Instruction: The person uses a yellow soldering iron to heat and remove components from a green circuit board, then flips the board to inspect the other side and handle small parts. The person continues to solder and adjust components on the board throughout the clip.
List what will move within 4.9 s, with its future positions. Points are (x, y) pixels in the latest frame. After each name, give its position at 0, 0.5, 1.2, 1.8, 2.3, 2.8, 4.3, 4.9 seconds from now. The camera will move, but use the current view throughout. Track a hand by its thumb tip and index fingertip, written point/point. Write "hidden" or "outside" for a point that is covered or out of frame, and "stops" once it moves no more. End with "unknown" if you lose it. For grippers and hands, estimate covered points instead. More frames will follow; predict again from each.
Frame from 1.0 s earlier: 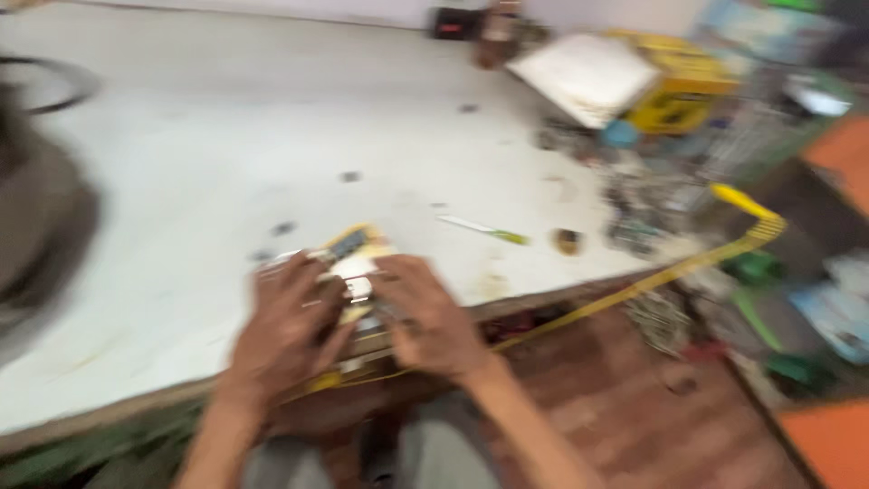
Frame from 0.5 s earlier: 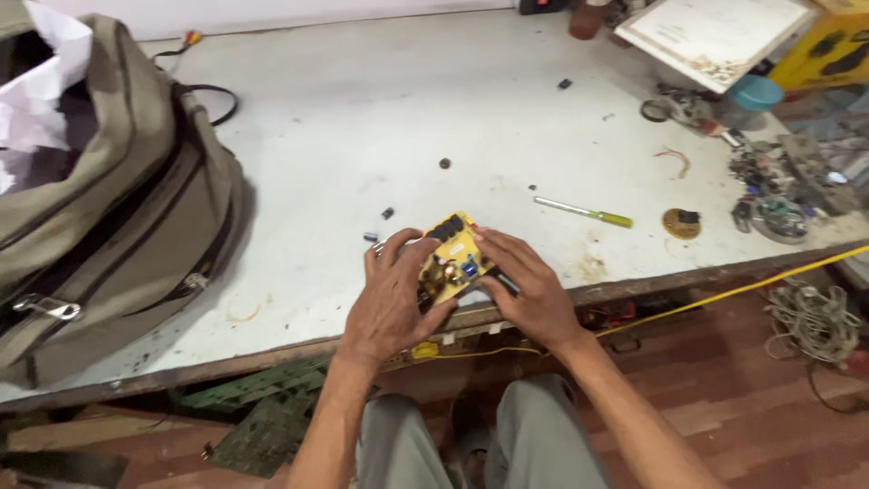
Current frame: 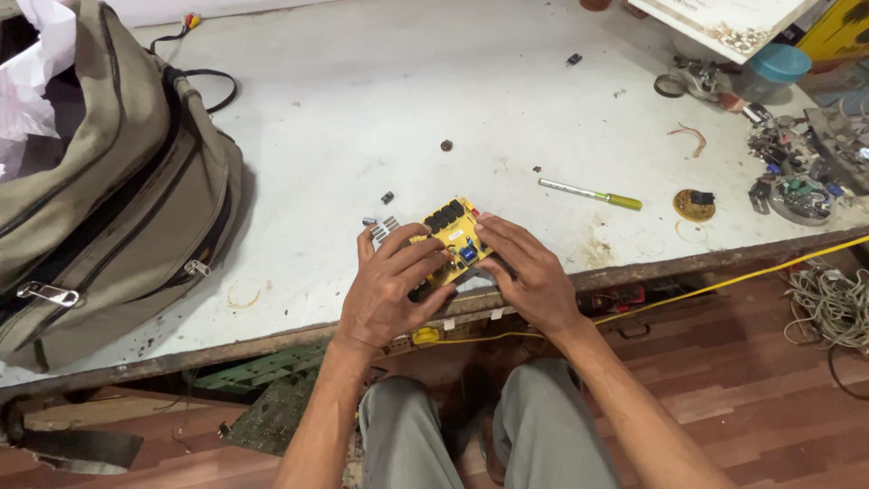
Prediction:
green and yellow circuit board: (440, 247) (440, 248) (448, 213) (436, 218) (435, 218) (434, 215) (428, 209) (430, 209)
left hand: (450, 289)/(445, 260) (447, 287)/(449, 258) (432, 233)/(427, 210) (424, 217)/(420, 201) (427, 218)/(420, 202) (423, 215)/(419, 200) (417, 203)/(412, 192) (418, 202)/(414, 192)
right hand: (477, 266)/(475, 229) (479, 265)/(474, 231) (479, 241)/(500, 185) (453, 229)/(477, 170) (444, 223)/(478, 160) (441, 227)/(474, 161) (441, 226)/(457, 191) (439, 220)/(458, 189)

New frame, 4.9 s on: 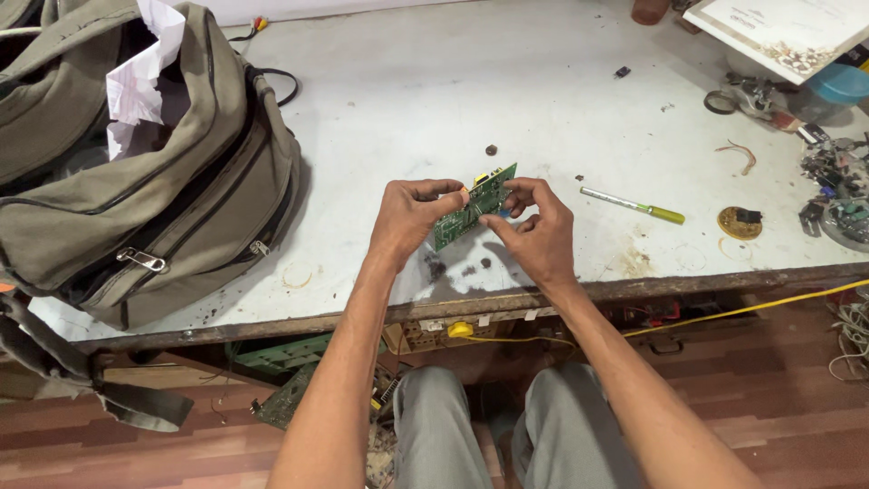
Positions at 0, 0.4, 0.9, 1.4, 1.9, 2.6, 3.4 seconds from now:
right hand: (482, 218)/(502, 189) (487, 208)/(508, 188) (494, 211)/(518, 163) (510, 207)/(524, 171) (493, 218)/(521, 167) (496, 217)/(524, 165) (510, 209)/(534, 163)

